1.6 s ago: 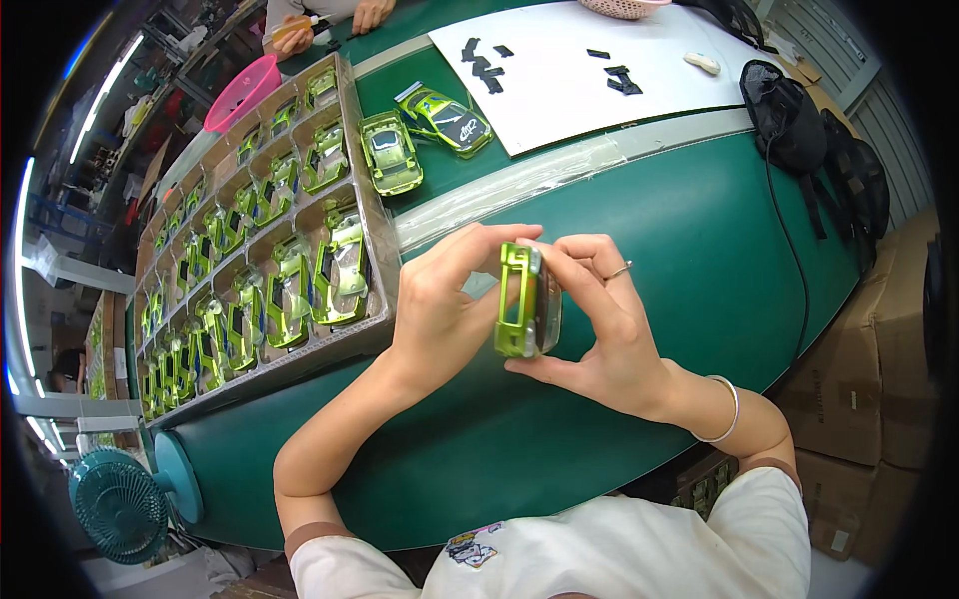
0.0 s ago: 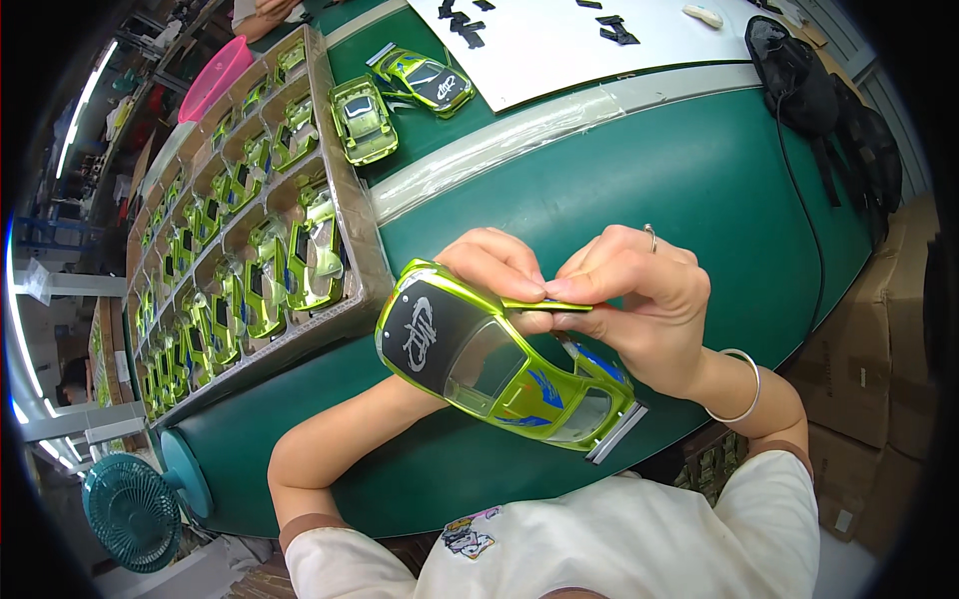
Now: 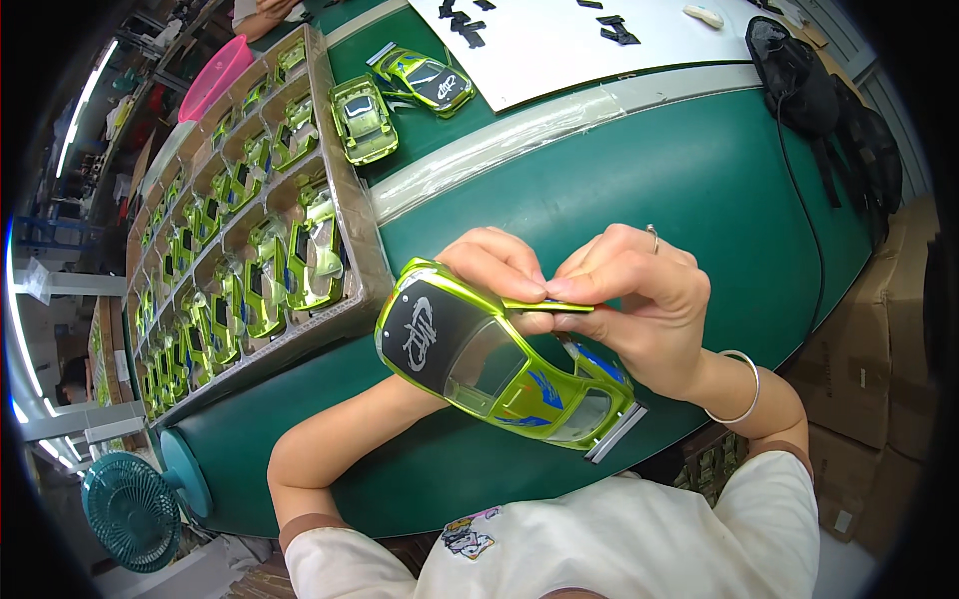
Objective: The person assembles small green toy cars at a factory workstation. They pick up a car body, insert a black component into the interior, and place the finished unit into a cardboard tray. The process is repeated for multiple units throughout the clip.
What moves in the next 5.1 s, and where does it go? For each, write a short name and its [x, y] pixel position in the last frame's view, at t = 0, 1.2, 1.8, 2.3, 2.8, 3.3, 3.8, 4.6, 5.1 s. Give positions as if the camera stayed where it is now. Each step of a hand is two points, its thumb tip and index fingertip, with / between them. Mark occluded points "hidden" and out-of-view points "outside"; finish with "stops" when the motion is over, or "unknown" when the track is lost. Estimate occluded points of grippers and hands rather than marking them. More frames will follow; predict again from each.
green toy car body: [502, 364] [510, 348] [625, 172] [636, 163] [615, 229] [578, 311] [576, 328] [576, 310] [593, 287]
black plastic door panel: [548, 302] [552, 290] [603, 154] hidden hidden hidden hidden hidden hidden
black plastic door panel: hidden hidden hidden hidden [591, 263] [590, 361] [587, 361] [589, 347] hidden
left hand: [555, 331]/[527, 304] [549, 316]/[544, 279] [522, 116]/[516, 59] [469, 28]/[468, 27] [542, 248]/[556, 225] [542, 370]/[561, 344] [525, 368]/[549, 338] [541, 364]/[567, 340] [553, 365]/[563, 297]
right hand: [548, 323]/[553, 296] [555, 304]/[570, 285] [600, 238]/[601, 156] [595, 213]/[625, 111] [565, 284]/[619, 152] [564, 340]/[578, 275] [560, 351]/[572, 290] [549, 391]/[561, 254] [573, 394]/[554, 197]

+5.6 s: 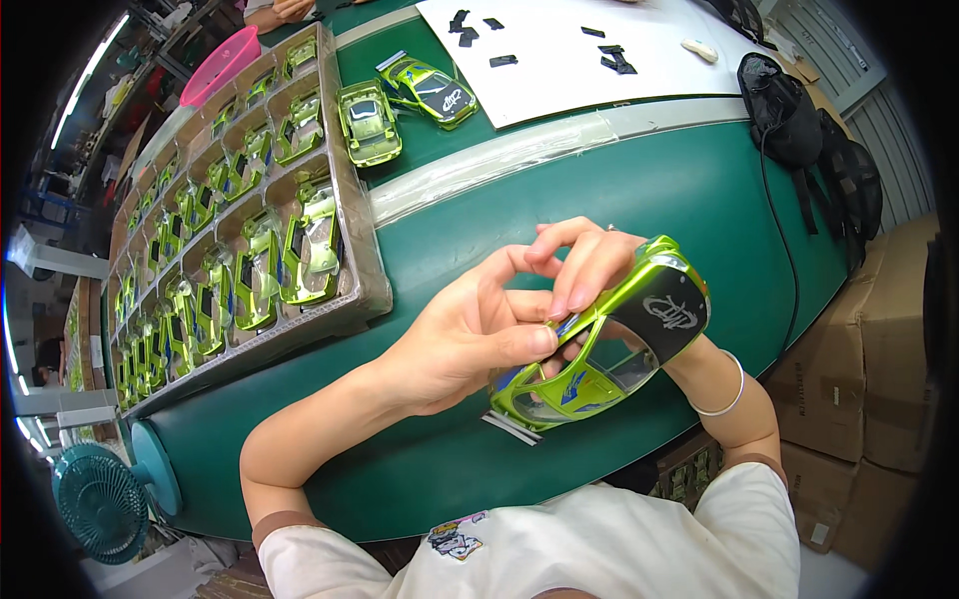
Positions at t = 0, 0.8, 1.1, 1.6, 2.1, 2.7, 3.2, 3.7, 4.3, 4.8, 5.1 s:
green toy car body: [602, 341] [619, 352] [608, 343] [618, 357] [612, 316] [598, 365] [139, 272] [145, 262] [145, 262] [145, 262] hidden
green toy car body: hidden hidden hidden hidden hidden [85, 340] [85, 340] [103, 311] [66, 276] [616, 179] [615, 160]
left hand: [547, 331]/[560, 263] [561, 386]/[566, 302] [553, 384]/[564, 288] [548, 395]/[569, 301] [502, 245]/[621, 328] [516, 378]/[573, 334] [140, 253]/[117, 257] [140, 256]/[127, 264] [107, 245]/[95, 260] [596, 227]/[626, 206] [502, 73]/[498, 62]
right hand: [575, 334]/[576, 312] [549, 344]/[592, 312] [555, 335]/[586, 292] [583, 340]/[593, 310] [600, 286]/[589, 259] [588, 329]/[605, 342] [562, 235]/[547, 189] [572, 233]/[555, 214] [571, 225]/[556, 203] [636, 189]/[602, 166] [626, 175]/[635, 129]

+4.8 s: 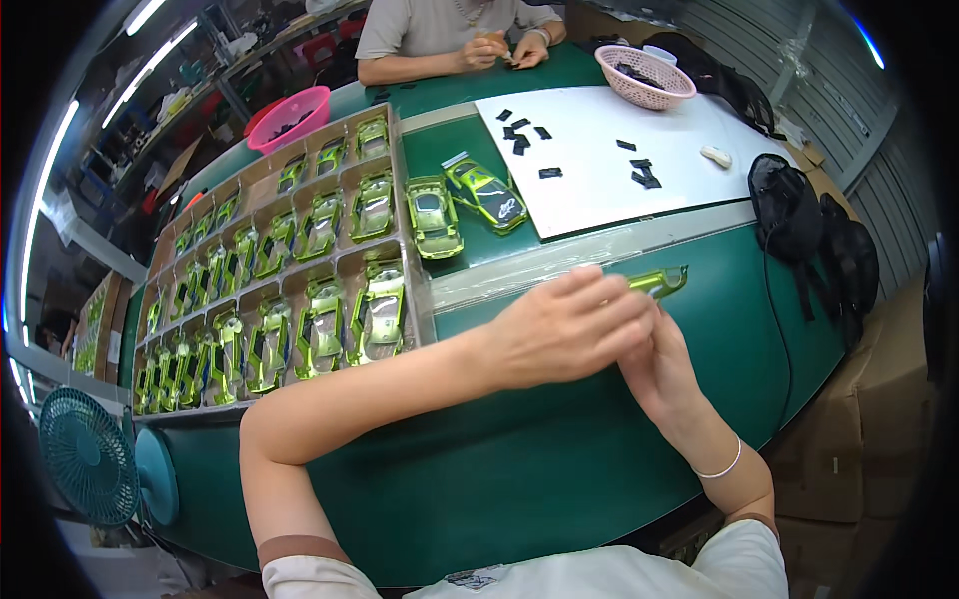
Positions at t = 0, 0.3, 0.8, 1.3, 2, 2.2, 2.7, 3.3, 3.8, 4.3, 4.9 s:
green toy car body: [637, 288] [637, 272] [629, 306] [587, 377] [583, 388] [586, 389] [616, 387] [637, 437] [660, 424] [664, 433] [665, 432]
black plastic door panel: [550, 172] [552, 172] [621, 276] [611, 404] [607, 412] [609, 414] hidden hidden hidden hidden hidden
left hand: [618, 332]/[643, 317] [547, 182]/[544, 171] [599, 266]/[608, 252] [576, 417]/[597, 396] [566, 430]/[597, 406] [565, 430]/[594, 407] [583, 431]/[592, 401] [601, 469]/[612, 377] [599, 459]/[604, 388] [592, 460]/[598, 395] [597, 472]/[595, 397]
right hand: [652, 301]/[627, 278] [645, 288]/[655, 247] [607, 339]/[652, 265] [588, 401]/[614, 354] [578, 428]/[604, 356] [579, 433]/[606, 352] [643, 435]/[623, 313] [609, 422]/[627, 398] [592, 413]/[622, 383] [591, 425]/[624, 401] [588, 430]/[622, 388]

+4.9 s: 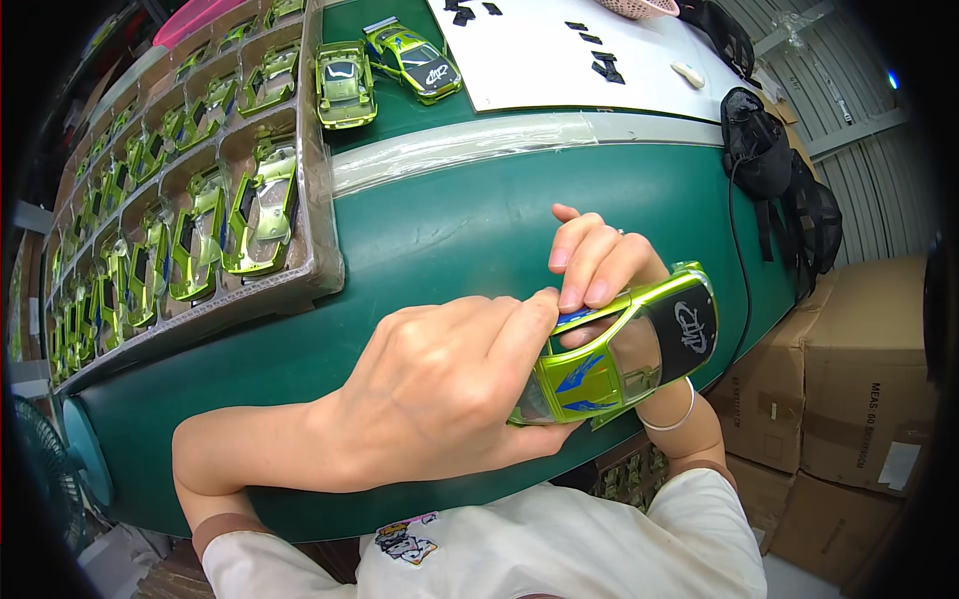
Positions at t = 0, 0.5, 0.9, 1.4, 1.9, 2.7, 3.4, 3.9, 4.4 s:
green toy car body: [611, 352] [608, 352] [576, 319] [622, 187] [610, 189] [570, 240] [571, 248] [592, 264] [594, 262]
black plastic door panel: hidden hidden hidden hidden hidden [558, 211] [561, 218] [588, 228] [580, 224]
left hand: [548, 407]/[548, 309] [551, 414]/[554, 318] [545, 276]/[582, 295] [604, 94]/[589, 76] [604, 77]/[612, 67] [527, 218]/[520, 210] [537, 228]/[523, 222] [569, 243]/[562, 216] [559, 237]/[537, 224]
right hand: [538, 354]/[588, 300] [593, 329]/[594, 309] [549, 283]/[538, 230] [624, 197]/[623, 157] [607, 202]/[605, 166] [528, 283]/[569, 196] [524, 299]/[561, 210] [562, 309]/[599, 211] [531, 317]/[573, 214]

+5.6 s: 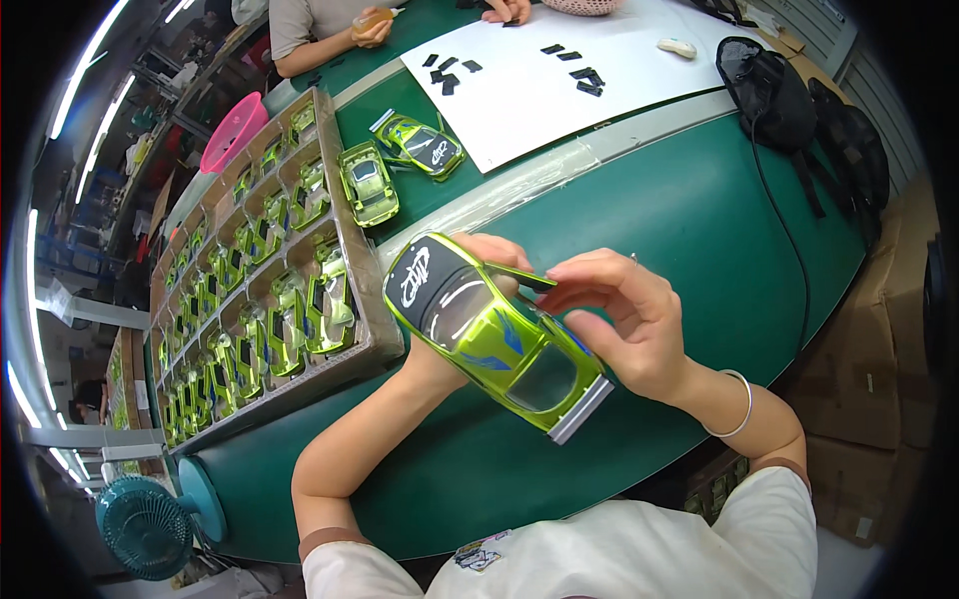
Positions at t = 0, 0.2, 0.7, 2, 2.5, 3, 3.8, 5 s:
green toy car body: [491, 332] [521, 349] [525, 358] [560, 287] [580, 299] [584, 252] [173, 326] hidden
green toy car body: hidden hidden hidden hidden hidden [139, 384] hidden [449, 249]
black plastic door panel: [524, 276] [559, 304] [545, 310] [530, 261] [553, 269] hidden hidden hidden
left hand: [512, 290]/[502, 272] [547, 318]/[533, 291] [559, 327]/[542, 305] [530, 281]/[518, 230] [539, 282]/[535, 267] [562, 317]/[542, 228] [176, 325]/[166, 331] [574, 261]/[571, 238]
right hand: [559, 333]/[556, 278] [559, 321]/[567, 284] [564, 322]/[570, 304] [557, 348]/[527, 258] [548, 365]/[553, 287] [590, 290]/[581, 223] [574, 281]/[565, 244] [600, 224]/[576, 192]

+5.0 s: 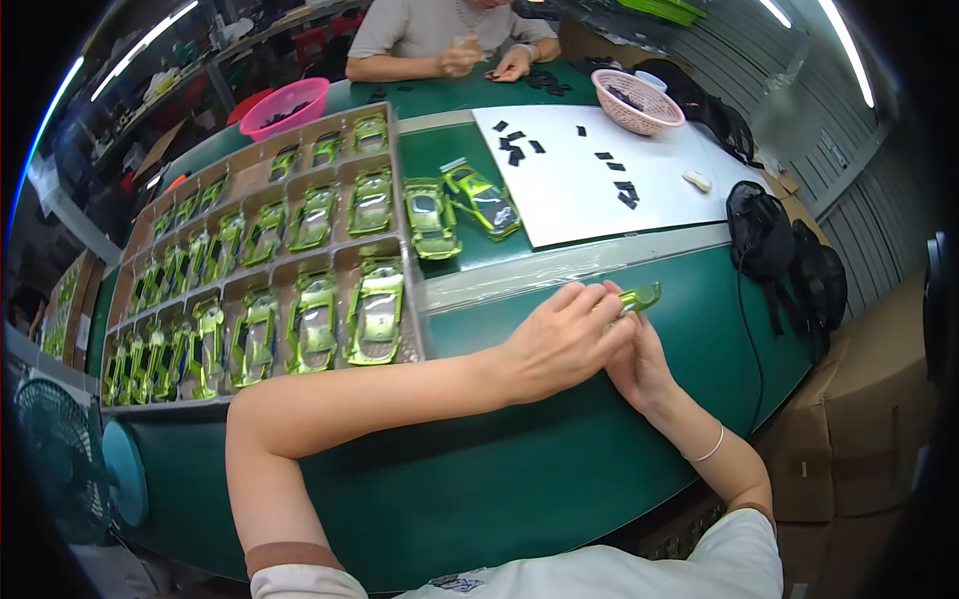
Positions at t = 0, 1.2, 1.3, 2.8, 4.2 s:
green toy car body: [617, 304] [652, 332] [649, 333] [636, 345] [594, 369]
black plastic door panel: hidden [619, 362] [619, 363] hidden [587, 362]
left hand: [610, 337]/[618, 319] [594, 364]/[608, 351] [594, 368]/[606, 355] [577, 329]/[579, 308] [591, 373]/[586, 350]
right hand: [633, 313]/[607, 284] [596, 382]/[635, 314] [595, 384]/[634, 318] [574, 395]/[604, 320] [601, 382]/[586, 356]

